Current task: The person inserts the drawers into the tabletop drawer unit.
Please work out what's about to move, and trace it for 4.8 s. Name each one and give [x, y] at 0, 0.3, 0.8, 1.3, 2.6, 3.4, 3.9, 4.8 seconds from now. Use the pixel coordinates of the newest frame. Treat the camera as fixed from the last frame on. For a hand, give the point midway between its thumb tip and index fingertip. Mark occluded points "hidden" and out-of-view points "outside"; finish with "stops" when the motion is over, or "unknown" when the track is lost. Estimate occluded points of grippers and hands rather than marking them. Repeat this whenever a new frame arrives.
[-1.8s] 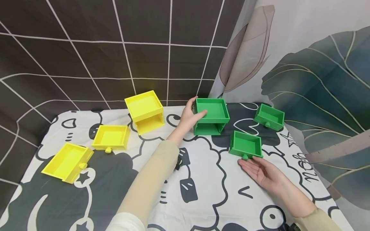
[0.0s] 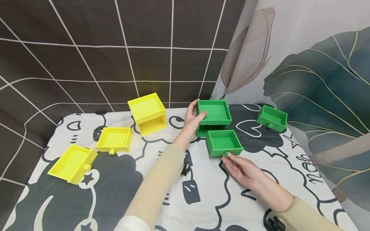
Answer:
green drawer with knob: [224, 143] [217, 141] [217, 137] [217, 136] [214, 128] stops
right hand: [230, 155] [224, 153] [222, 148] [222, 146] [218, 132] [217, 129] [223, 136] [247, 138]

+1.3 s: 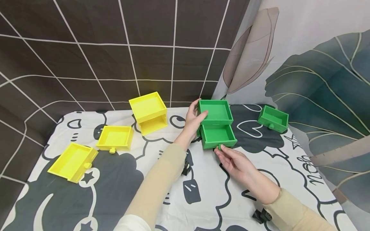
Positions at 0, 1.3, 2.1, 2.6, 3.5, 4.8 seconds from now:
green drawer with knob: [219, 136] [216, 128] stops
right hand: [224, 146] [219, 132] [218, 129] [224, 136] [248, 138] [275, 129]

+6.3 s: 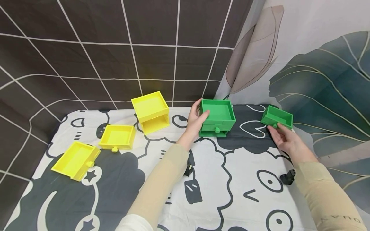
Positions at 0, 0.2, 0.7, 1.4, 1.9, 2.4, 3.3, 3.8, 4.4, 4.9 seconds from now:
green drawer with knob: [277, 118] [277, 118] [276, 119] [273, 121] [261, 127] [252, 136] [240, 147] [230, 149] [219, 146] [218, 143]

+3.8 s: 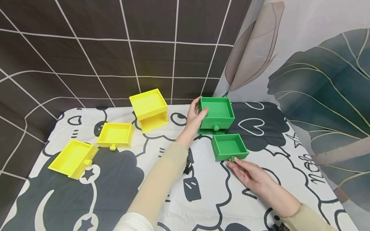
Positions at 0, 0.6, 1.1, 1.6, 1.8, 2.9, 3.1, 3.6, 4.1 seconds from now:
green drawer with knob: [230, 147] [218, 143] [217, 141] [217, 140] [217, 139] [216, 138] [216, 137] [215, 134] [214, 132]
right hand: [236, 159] [226, 155] [223, 151] [221, 150] unknown

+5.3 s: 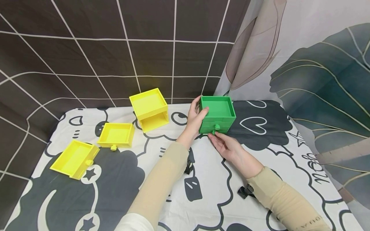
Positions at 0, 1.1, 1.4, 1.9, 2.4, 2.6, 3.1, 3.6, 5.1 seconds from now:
right hand: [217, 132] [218, 135] [219, 137] [221, 138] [220, 135] [218, 134] [210, 131] [203, 123] [172, 100]

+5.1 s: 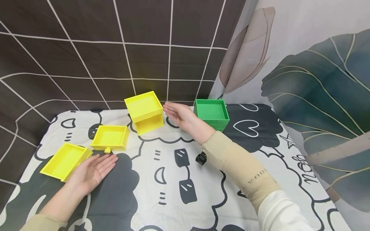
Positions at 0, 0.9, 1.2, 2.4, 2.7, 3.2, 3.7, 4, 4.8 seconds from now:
yellow drawer with knob: [110, 137] [110, 137] [110, 137] [110, 137] [110, 137] [109, 136] [108, 135] [110, 135] [124, 142]
left hand: [107, 152] [110, 150] [112, 150] [113, 149] [114, 148] [114, 146] [112, 147] [114, 149] [127, 158]
right hand: [168, 103] [157, 96] [155, 97] [160, 103] [161, 104] stops

